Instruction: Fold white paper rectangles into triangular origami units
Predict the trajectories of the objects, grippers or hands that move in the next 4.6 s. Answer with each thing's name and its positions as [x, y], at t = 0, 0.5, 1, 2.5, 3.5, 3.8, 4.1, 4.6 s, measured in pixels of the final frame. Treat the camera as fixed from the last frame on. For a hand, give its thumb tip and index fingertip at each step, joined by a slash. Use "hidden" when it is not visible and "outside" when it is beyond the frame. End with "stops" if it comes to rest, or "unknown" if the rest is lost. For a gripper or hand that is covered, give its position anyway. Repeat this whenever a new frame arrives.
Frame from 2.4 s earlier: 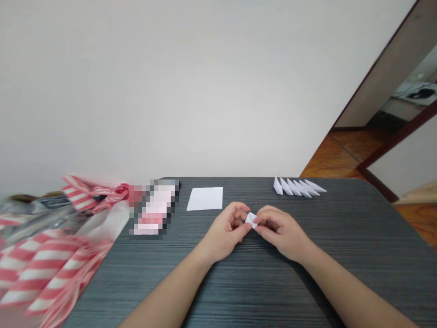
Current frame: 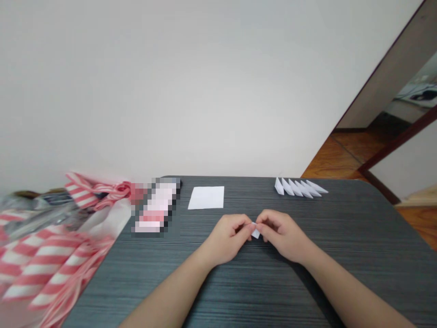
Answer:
folded white paper boat: [255, 231] [257, 229] [255, 221] [256, 223] [257, 223] [256, 224] [258, 221] [260, 224]
left hand: [255, 225]/[251, 240] [253, 223]/[252, 240] [248, 216]/[254, 219] [254, 223]/[253, 236] [257, 226]/[255, 233] [255, 225]/[252, 236] [255, 222]/[252, 230] [255, 224]/[253, 235]
right hand: [257, 227]/[258, 233] [259, 222]/[261, 228] [262, 220]/[261, 220] [258, 228]/[260, 234] [258, 228]/[263, 238] [258, 228]/[262, 238] [261, 225]/[265, 235] [259, 229]/[262, 239]

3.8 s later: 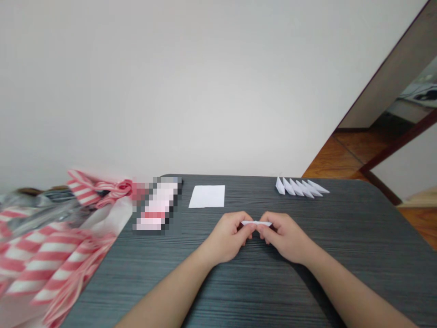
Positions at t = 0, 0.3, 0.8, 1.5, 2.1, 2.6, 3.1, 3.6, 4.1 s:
left hand: [255, 225]/[253, 235] [256, 221]/[253, 229] [256, 223]/[253, 234] [253, 220]/[250, 236] [247, 214]/[245, 229] [248, 214]/[246, 228] [248, 215]/[248, 226] [253, 220]/[250, 234] [255, 225]/[252, 243]
right hand: [258, 227]/[262, 237] [261, 225]/[265, 235] [259, 228]/[262, 239] [260, 223]/[260, 232] [266, 217]/[268, 226] [267, 218]/[268, 227] [267, 218]/[269, 228] [262, 224]/[262, 232] [264, 216]/[268, 227]

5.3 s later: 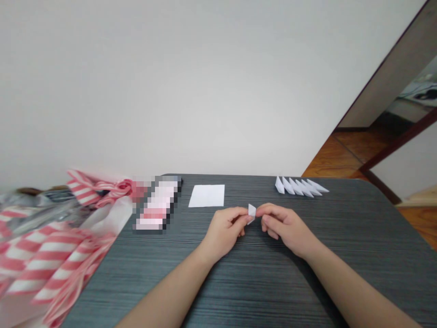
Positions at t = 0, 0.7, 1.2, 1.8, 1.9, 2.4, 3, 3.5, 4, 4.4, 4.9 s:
left hand: [251, 217]/[251, 227] [248, 216]/[248, 229] [249, 215]/[251, 227] [249, 215]/[249, 229] [249, 216]/[249, 230] [248, 215]/[248, 230] [249, 215]/[247, 230] [249, 215]/[251, 228] [250, 216]/[255, 227] [251, 219]/[257, 213] [244, 209]/[245, 212]
right hand: [262, 218]/[256, 218] [261, 220]/[255, 222] [260, 220]/[254, 220] [260, 219]/[252, 220] [261, 219]/[252, 220] [261, 218]/[252, 218] [262, 226]/[248, 220] [262, 227]/[246, 221] [269, 209]/[263, 206] [265, 212]/[264, 215] [267, 215]/[264, 218]

